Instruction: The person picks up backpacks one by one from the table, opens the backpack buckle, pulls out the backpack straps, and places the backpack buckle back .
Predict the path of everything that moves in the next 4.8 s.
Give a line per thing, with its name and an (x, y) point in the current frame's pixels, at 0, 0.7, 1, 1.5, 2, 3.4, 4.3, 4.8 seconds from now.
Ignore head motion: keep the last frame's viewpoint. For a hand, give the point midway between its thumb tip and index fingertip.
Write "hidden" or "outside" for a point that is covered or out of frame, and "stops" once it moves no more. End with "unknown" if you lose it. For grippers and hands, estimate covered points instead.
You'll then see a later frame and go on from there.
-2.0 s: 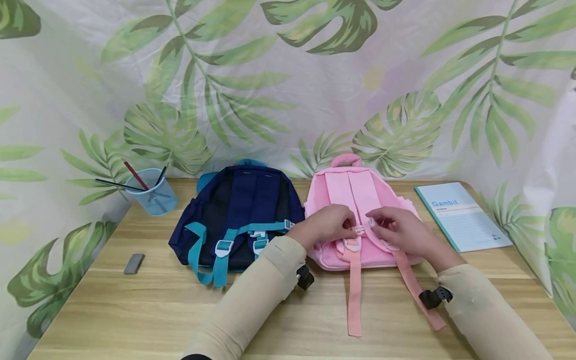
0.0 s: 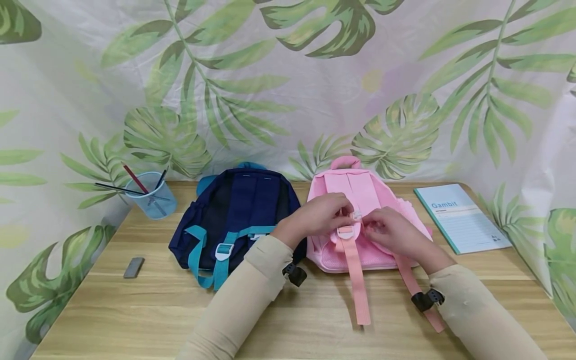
right hand: (350, 229) (355, 218) (358, 212) (355, 213) (350, 214) stops

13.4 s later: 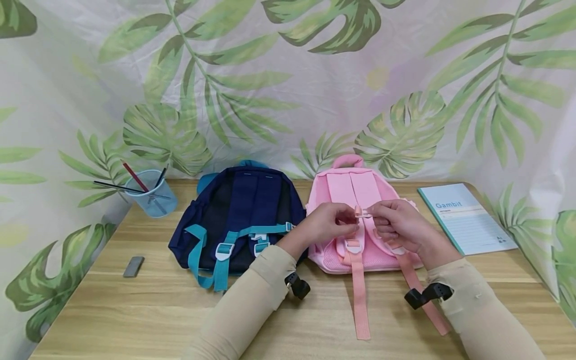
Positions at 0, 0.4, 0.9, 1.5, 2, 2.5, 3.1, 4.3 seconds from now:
left hand: (346, 224) (346, 228) (347, 222) (347, 210) (345, 208) (346, 210) (345, 209) (349, 217)

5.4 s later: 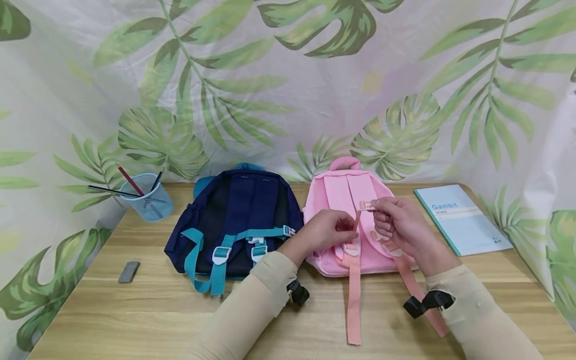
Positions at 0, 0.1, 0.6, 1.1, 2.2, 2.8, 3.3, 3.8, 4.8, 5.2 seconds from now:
left hand: (345, 232) (344, 232) (349, 218) (350, 209) (347, 209) (346, 212) (350, 213) (346, 229) (344, 237) (344, 237)
right hand: (362, 207) (362, 207) (362, 206) (359, 207) (351, 209) (354, 207) (356, 207) (355, 208) (368, 198) (366, 196)

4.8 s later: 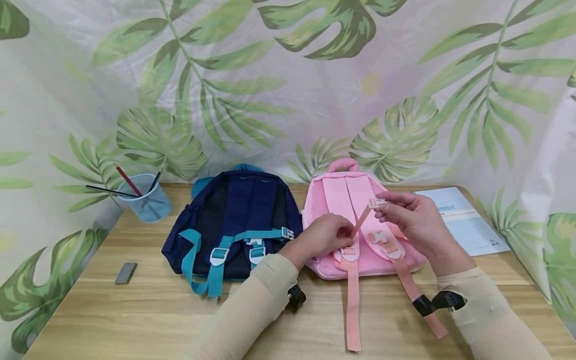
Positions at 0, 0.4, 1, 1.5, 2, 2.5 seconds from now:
right hand: (367, 199) (365, 198) (379, 203) (398, 213) (402, 230) (401, 234)

